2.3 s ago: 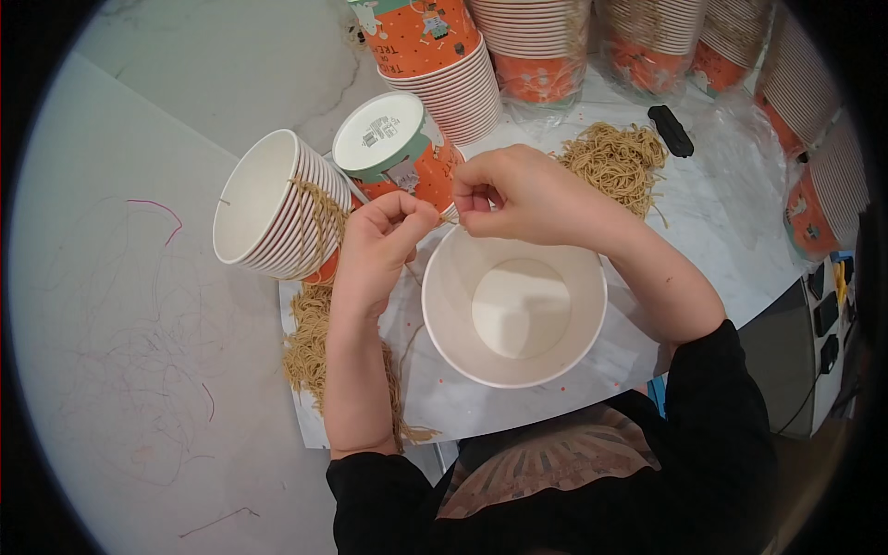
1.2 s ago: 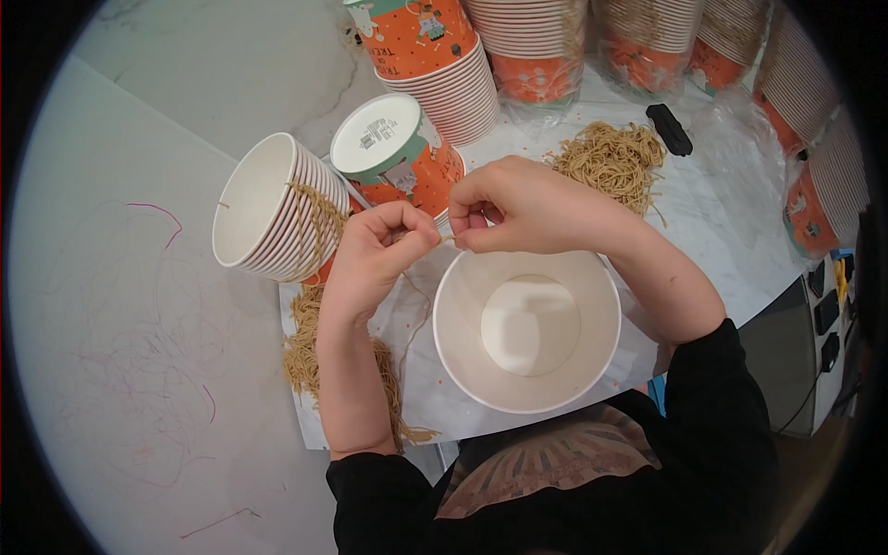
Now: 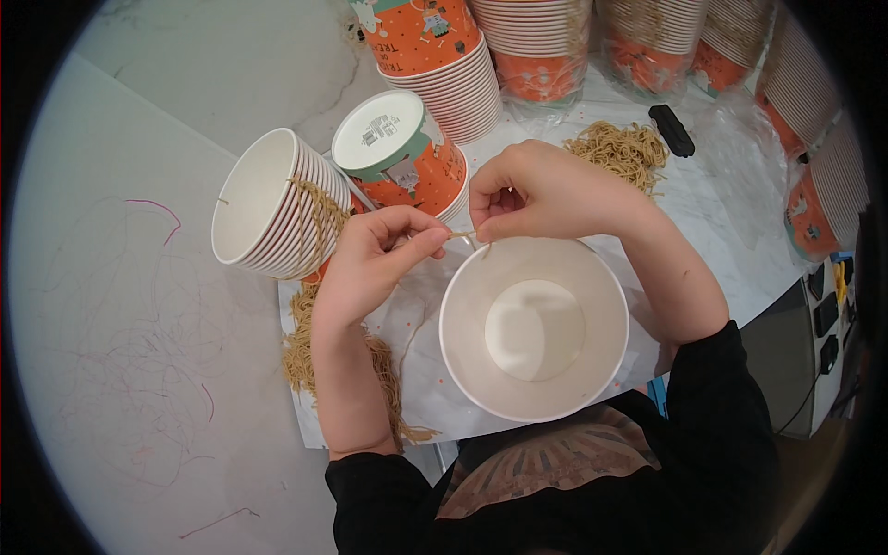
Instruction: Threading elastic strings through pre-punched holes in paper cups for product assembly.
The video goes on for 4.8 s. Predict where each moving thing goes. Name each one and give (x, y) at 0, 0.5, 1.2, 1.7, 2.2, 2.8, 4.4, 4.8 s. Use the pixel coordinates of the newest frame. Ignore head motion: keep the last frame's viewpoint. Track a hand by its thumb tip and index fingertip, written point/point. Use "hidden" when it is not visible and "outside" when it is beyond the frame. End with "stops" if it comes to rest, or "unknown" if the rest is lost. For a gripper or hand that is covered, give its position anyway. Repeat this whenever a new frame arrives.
orange Halloween paper cup with white interior: (534, 329) (533, 329) (533, 328) (533, 325) (537, 338) (530, 335) (457, 307) (457, 307)
tan elastic string: (422, 319) (418, 299) (411, 323) (406, 308) (408, 311) (458, 222) (480, 244) (466, 232)
left hand: (444, 238)/(443, 236) (432, 221)/(429, 207) (406, 223)/(392, 212) (391, 225)/(379, 217) (405, 226)/(393, 221) (465, 264)/(446, 245) (465, 259)/(452, 203) (446, 254)/(470, 215)
right hand: (487, 236)/(493, 226) (449, 236)/(460, 240) (466, 246)/(469, 251) (474, 244)/(472, 251) (471, 257)/(473, 265) (446, 174)/(441, 204) (508, 218)/(529, 238) (500, 224)/(522, 244)

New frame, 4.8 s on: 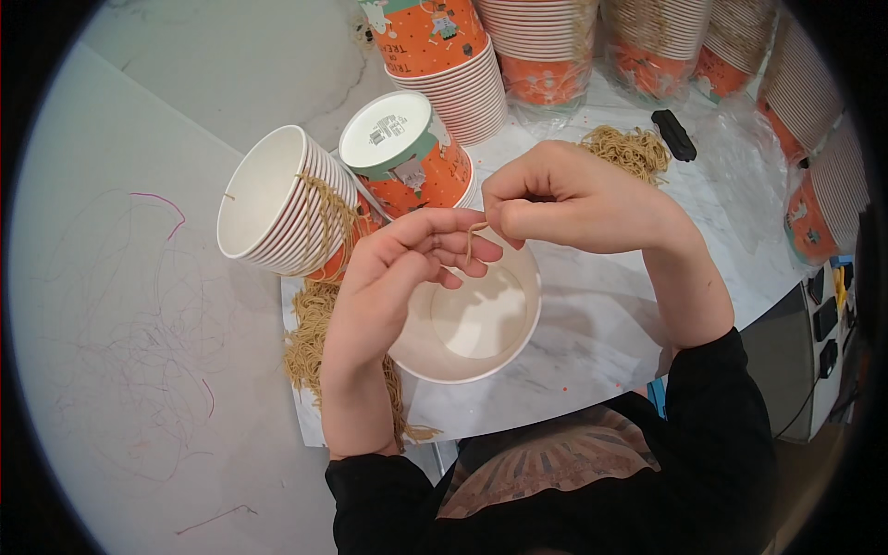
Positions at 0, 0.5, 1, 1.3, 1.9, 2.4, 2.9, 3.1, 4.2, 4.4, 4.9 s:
orange Halloween paper cup with white interior: (463, 305) (463, 305) (463, 305) (463, 305) (463, 305) (456, 289) (488, 280) (482, 281) (475, 279) (472, 275) (484, 278)
tan elastic string: (473, 230) (461, 229) (457, 236) (451, 236) (451, 246) (534, 132) (512, 205) (501, 230) (458, 241) (457, 261) (456, 311)
left hand: (453, 252)/(477, 214) (441, 240)/(450, 215) (438, 238)/(445, 217) (431, 236)/(442, 222) (434, 236)/(435, 220) (484, 403)/(512, 328) (464, 297)/(459, 252) (456, 284)/(448, 236) (428, 244)/(450, 211) (436, 239)/(452, 212) (440, 240)/(442, 228)
right hand: (507, 223)/(528, 243) (482, 232)/(491, 237) (472, 236)/(488, 234) (467, 241)/(471, 233) (469, 248)/(471, 243) (518, 149)/(521, 140) (505, 218)/(504, 209) (492, 233)/(489, 224) (479, 234)/(481, 219) (477, 236)/(482, 216) (485, 232)/(487, 216)

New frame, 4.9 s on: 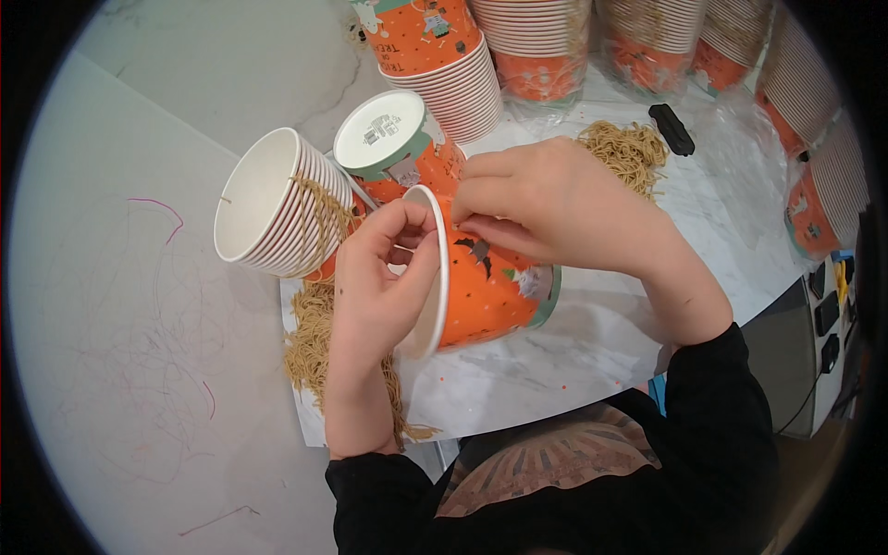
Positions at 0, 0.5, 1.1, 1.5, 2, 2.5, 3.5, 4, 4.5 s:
orange Halloween paper cup with white interior: (479, 277) (480, 291) (507, 313) (539, 319) (541, 328) (539, 314) (516, 308) stops
tan elastic string: (452, 311) (451, 358) (456, 232) (466, 257) (452, 258) (454, 230) (437, 224) stops
left hand: (436, 240)/(438, 227) (438, 236)/(429, 223) (446, 236)/(437, 227) (453, 253)/(455, 217) (437, 271)/(435, 256) (422, 211)/(442, 229) (448, 230)/(443, 225) (447, 221)/(439, 213) (452, 219)/(443, 209)
right hand: (481, 231)/(482, 215) (490, 209)/(476, 200) (480, 240)/(471, 220) (492, 255)/(475, 244) (489, 267)/(482, 263) (491, 255)/(483, 249) (477, 216)/(480, 210) (479, 211)/(475, 202) (474, 218)/(470, 206)

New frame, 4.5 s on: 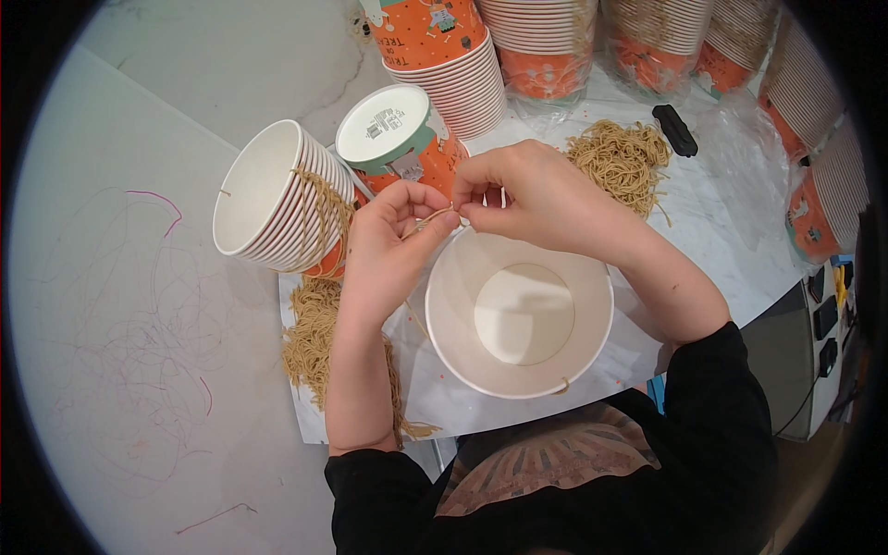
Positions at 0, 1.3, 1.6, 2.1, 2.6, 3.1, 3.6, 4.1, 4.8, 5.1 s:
tan elastic string: (438, 212) (456, 225) (460, 227) (458, 229) stops
left hand: (455, 215)/(446, 204) (442, 230)/(450, 220) (454, 232)/(456, 224) (448, 224)/(453, 221) (448, 215)/(451, 214) (447, 212)/(444, 221) (442, 213)/(438, 221) (441, 211)/(440, 219) (439, 212)/(454, 214) (443, 211)/(457, 216)
right hand: (477, 215)/(474, 202) (476, 215)/(471, 198) (471, 219)/(472, 199) (477, 220)/(471, 207) (464, 244)/(476, 218) (467, 236)/(478, 216) (463, 245)/(477, 215) (462, 236)/(473, 214) (463, 229)/(470, 212) (466, 225)/(469, 209)

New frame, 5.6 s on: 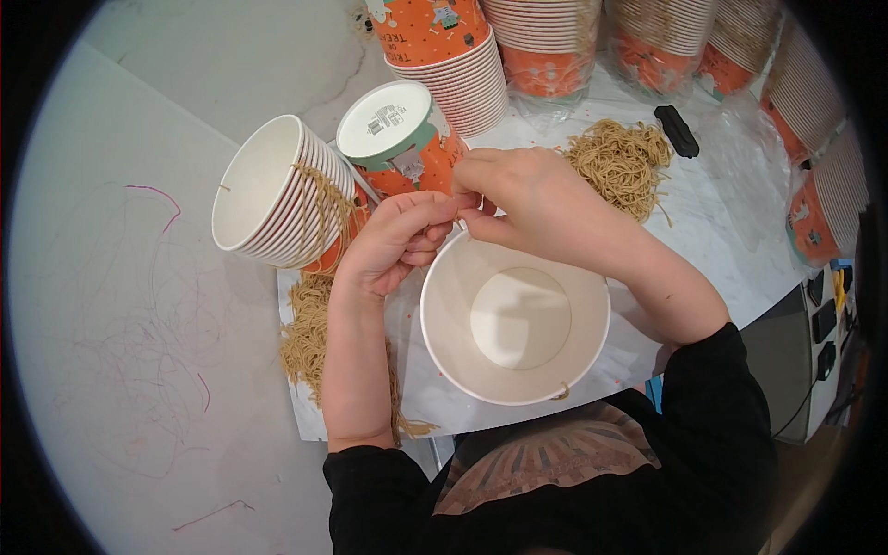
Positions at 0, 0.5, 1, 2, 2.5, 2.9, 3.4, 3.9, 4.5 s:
right hand: (472, 211)/(481, 197) (477, 231)/(477, 204) (467, 242)/(450, 215) (482, 210)/(478, 194) (476, 213)/(482, 197) (483, 208)/(483, 196) (484, 209)/(488, 196) (483, 211)/(496, 206) (483, 220)/(484, 209)

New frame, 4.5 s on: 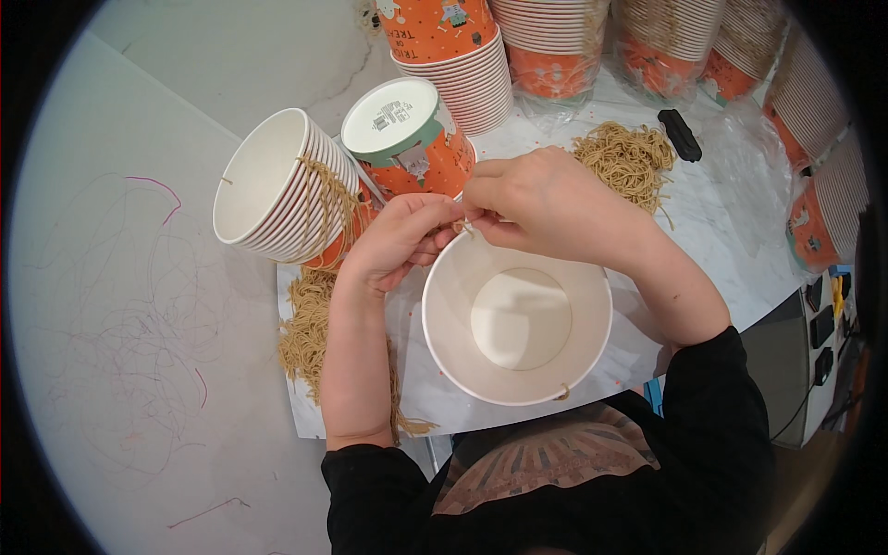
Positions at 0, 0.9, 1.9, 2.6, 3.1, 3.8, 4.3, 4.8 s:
orange Halloween paper cup with white interior: (518, 312) (516, 314) (515, 314) (515, 285) (516, 289) (521, 294) (521, 296) (520, 302)
tan elastic string: (468, 229) (469, 233) (473, 229) (477, 197) (476, 200) (476, 211) (473, 219) (466, 215)
left hand: (459, 205)/(461, 224) (461, 209)/(466, 214) (464, 219)/(467, 212) (468, 191)/(467, 183) (472, 196)/(471, 190) (469, 203)/(468, 209) (464, 206)/(461, 208) (448, 224)/(454, 215)
right hand: (488, 219)/(489, 207) (484, 222)/(482, 212) (484, 215)/(486, 204) (481, 183)/(490, 178) (482, 189)/(491, 181) (478, 204)/(488, 198) (470, 212)/(482, 206) (473, 210)/(478, 215)

